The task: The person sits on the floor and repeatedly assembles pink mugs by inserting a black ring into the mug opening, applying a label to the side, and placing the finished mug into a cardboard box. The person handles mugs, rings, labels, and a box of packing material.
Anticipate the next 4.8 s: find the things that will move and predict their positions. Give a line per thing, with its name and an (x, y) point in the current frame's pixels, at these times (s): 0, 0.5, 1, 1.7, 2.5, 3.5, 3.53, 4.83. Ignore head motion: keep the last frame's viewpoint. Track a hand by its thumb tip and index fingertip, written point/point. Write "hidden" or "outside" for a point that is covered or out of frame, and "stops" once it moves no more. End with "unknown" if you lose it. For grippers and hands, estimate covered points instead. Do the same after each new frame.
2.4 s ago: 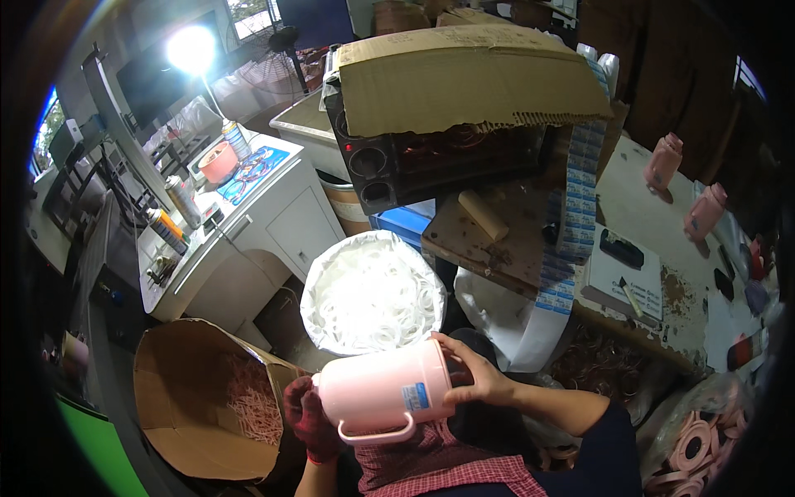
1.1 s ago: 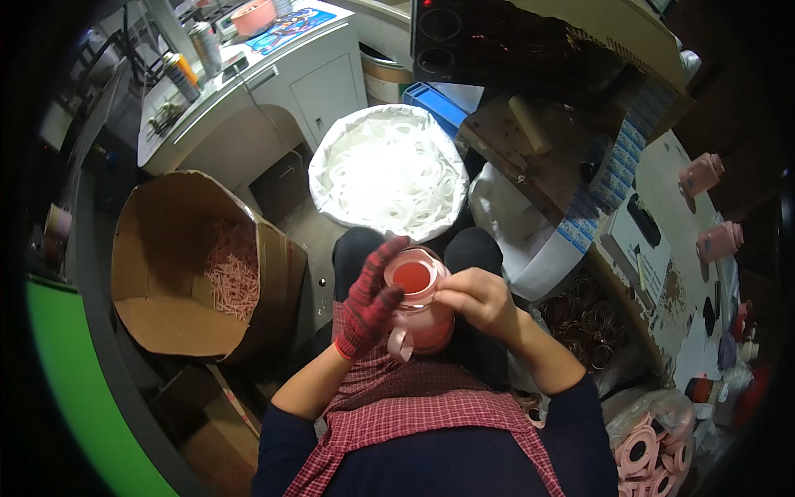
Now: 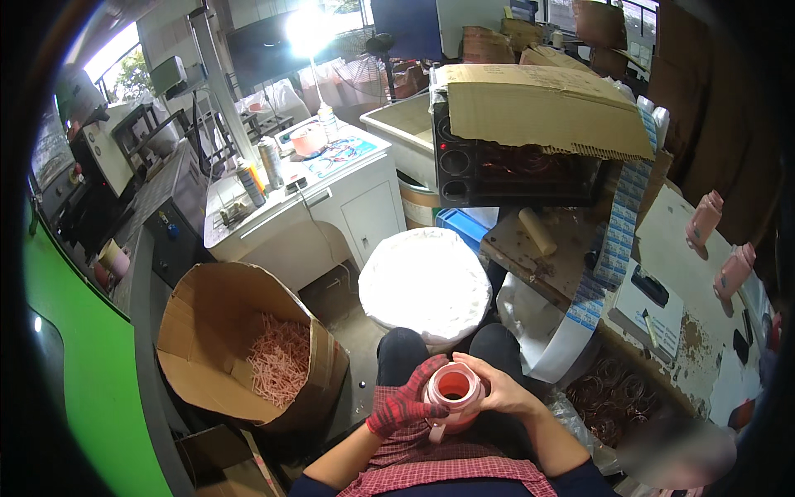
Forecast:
pink mug with handle: (453, 398) (454, 404) (441, 407) (444, 437) (441, 421) (704, 242) stops
copper trim ring: (453, 406) (457, 418) (444, 420) (452, 428) hidden hidden hidden hidden
left hand: (445, 412)/(442, 361) (456, 429)/(438, 383) (453, 427)/(431, 379) (416, 440)/(422, 427) (424, 401)/(435, 396) (251, 371)/(242, 363) (243, 396)/(230, 390) outside
right hand: (462, 409)/(456, 358) (473, 425)/(462, 369) (454, 427)/(461, 375) (474, 435)/(477, 407) (453, 441)/(467, 396) (489, 337)/(494, 301) (471, 350)/(475, 317) (390, 459)/(382, 452)

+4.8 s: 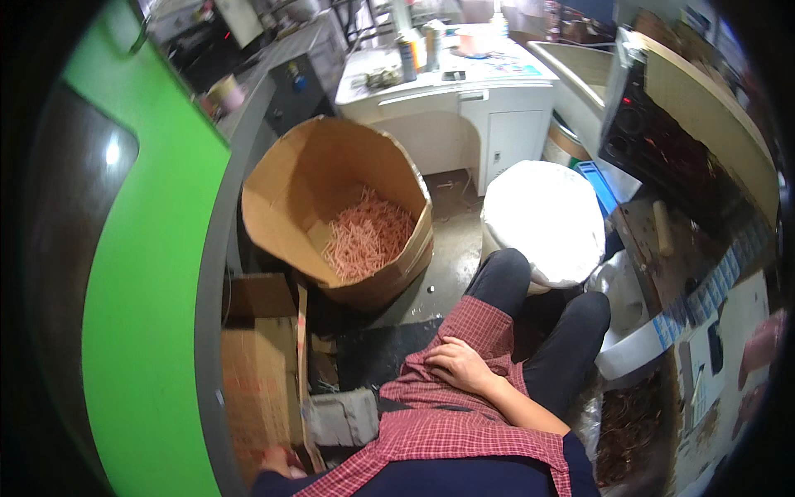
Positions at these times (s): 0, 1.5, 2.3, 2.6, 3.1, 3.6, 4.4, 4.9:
pink mug with handle: hidden (439, 337) (409, 349) (342, 223) (345, 219) (481, 299) (531, 318) (545, 319)
white sealing ring: hidden hidden (567, 225) (559, 246) (555, 289) (565, 278) (533, 341) hidden
left hand: (282, 433)/(289, 431) (412, 316)/(430, 304) (370, 307)/(378, 298) (331, 260)/(344, 231) (331, 224)/(339, 191) (476, 328)/(511, 321) (532, 363)/(554, 314) (533, 354)/(559, 266)
right hand: (432, 372)/(428, 362) (510, 268)/(513, 254) (561, 229)/(568, 227) (553, 249)/(557, 257) (545, 299)/(545, 298) (562, 288)/(568, 258) (525, 358)/(526, 351) (565, 348)/(565, 332)

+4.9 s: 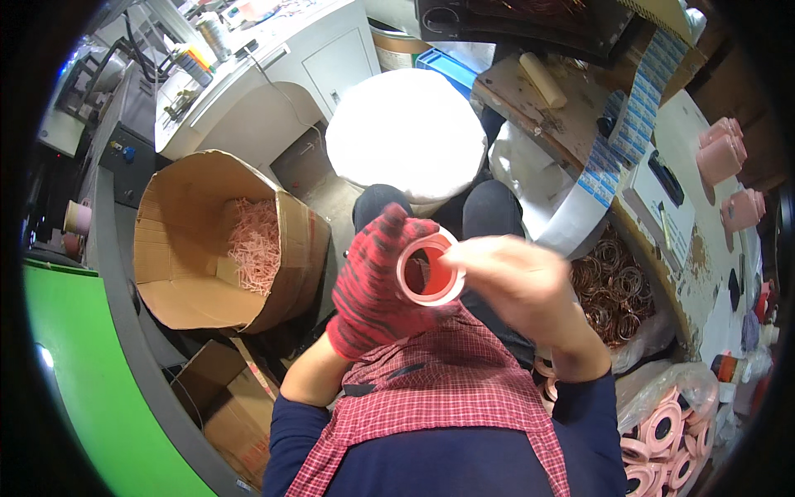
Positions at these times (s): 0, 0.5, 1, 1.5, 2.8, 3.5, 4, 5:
pink mug with handle: (429, 266) (450, 295) (440, 283) (440, 275) (439, 273) (434, 275) (434, 277) (444, 279)
clear logo sticker: hidden (664, 220) (660, 224) (639, 205) (443, 250) (433, 249) hidden hidden
left hand: (446, 300)/(403, 206) (431, 247)/(444, 233) (412, 232)/(419, 221) (398, 238)/(396, 211) (409, 243)/(403, 213) (393, 241)/(389, 205) (405, 215)/(416, 193) (403, 272)/(405, 239)
right hand: (475, 281)/(464, 266) (614, 236)/(620, 226) (666, 226)/(667, 230) (644, 205)/(646, 222) (464, 248)/(469, 249) (468, 240)/(485, 237) (632, 200)/(644, 186) (473, 303)/(476, 299)

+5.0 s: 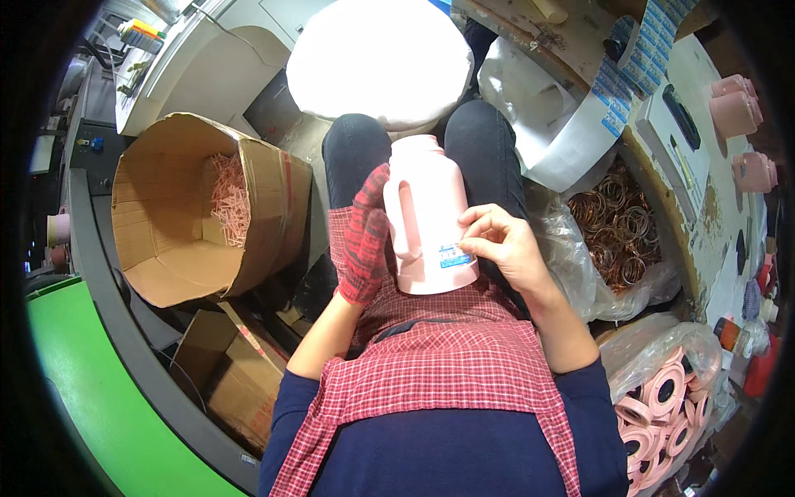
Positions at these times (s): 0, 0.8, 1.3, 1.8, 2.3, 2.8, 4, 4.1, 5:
pink mug with handle: (429, 217) (447, 223) (491, 264) (445, 225) (564, 272) (438, 213) (408, 154) (396, 151) (422, 200)
pink round mug base: hidden hidden hidden hidden (569, 277) (497, 223) hidden hidden hidden
blue and white label: (455, 255) (432, 259) (400, 268) (324, 212) (479, 236) (437, 180) hidden hidden hidden
copper trim ring: hidden hidden hidden hidden hidden hidden outside outside (430, 217)
left hand: (378, 213)/(381, 173) (408, 258)/(380, 186) (382, 159)/(389, 129) (279, 143)/(287, 116) (390, 182)/(400, 156) (321, 185)/(331, 163) (410, 215)/(410, 179) (404, 205)/(385, 150) (419, 229)/(394, 151)
right hand: (464, 244)/(468, 239) (459, 243)/(471, 236) (531, 299)/(535, 299) (482, 304)/(502, 297) (542, 328)/(588, 252) (482, 282)/(501, 164) outside outside (449, 215)/(435, 144)

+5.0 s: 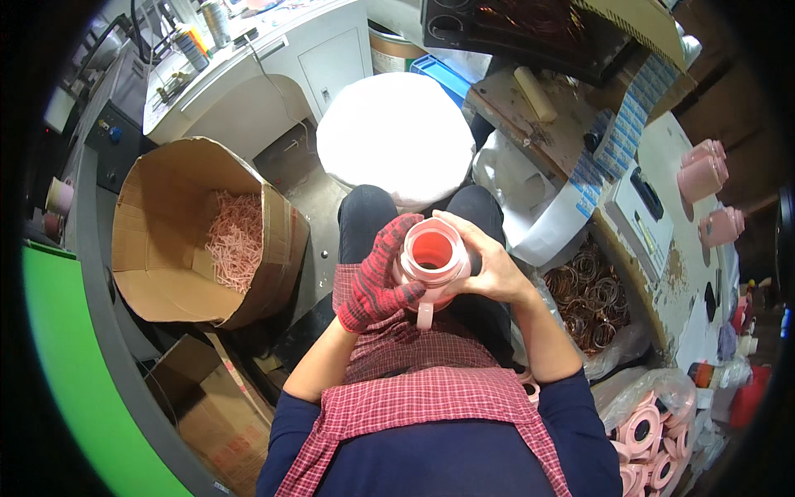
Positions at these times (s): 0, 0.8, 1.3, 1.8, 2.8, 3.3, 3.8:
pink mug with handle: (432, 262) (422, 308) (420, 317) (430, 300) (714, 222) stops
copper trim ring: (432, 280) (433, 293) (443, 315) hidden hidden hidden hidden
left hand: (423, 288)/(408, 222) (394, 324)/(395, 301) (423, 305)/(425, 298) (366, 259)/(380, 250) (284, 220)/(292, 225) (245, 402)/(246, 404) (267, 399)/(271, 403)
right hand: (448, 279)/(441, 220) (461, 309)/(466, 271) (451, 326)/(455, 294) (425, 329)/(454, 272) (530, 178)/(539, 161) (348, 331)/(346, 327) (351, 320)/(349, 320)

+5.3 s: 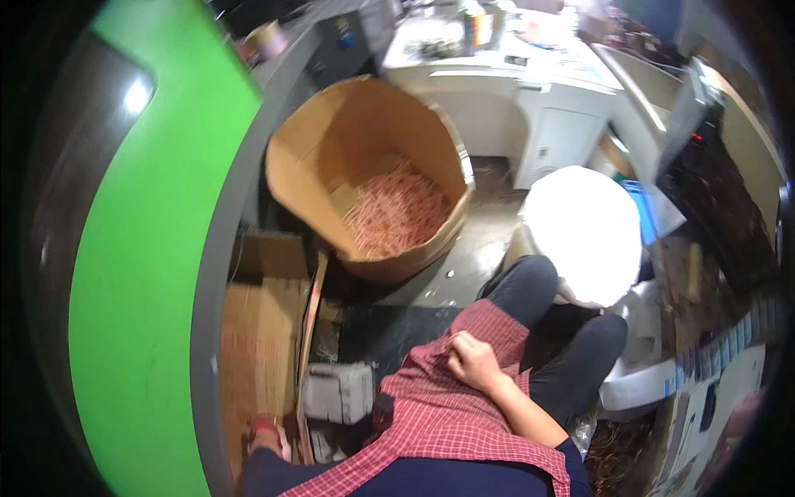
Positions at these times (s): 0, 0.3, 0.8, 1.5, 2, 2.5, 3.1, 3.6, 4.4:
pink mug with handle: hidden (277, 372) (520, 351) (474, 365) (453, 357) (383, 175) (531, 309) (564, 346) (560, 352)
white sealing ring: hidden hidden hidden hidden hidden hidden (624, 279) (575, 365) (545, 377)
left hand: (282, 420)/(276, 414) (280, 356)/(270, 345) (505, 345)/(513, 328) (481, 308)/(487, 299) (438, 302)/(448, 287) (359, 178)/(340, 133) (511, 324)/(531, 293) (556, 383)/(601, 330) (544, 391)/(590, 346)
right hand: (450, 354)/(452, 347) (437, 345)/(439, 334) (504, 354)/(519, 276) (464, 333)/(478, 307) (437, 340)/(446, 293) (402, 238)/(411, 178) (608, 292)/(615, 293) (577, 386)/(580, 366) (544, 390)/(542, 380)

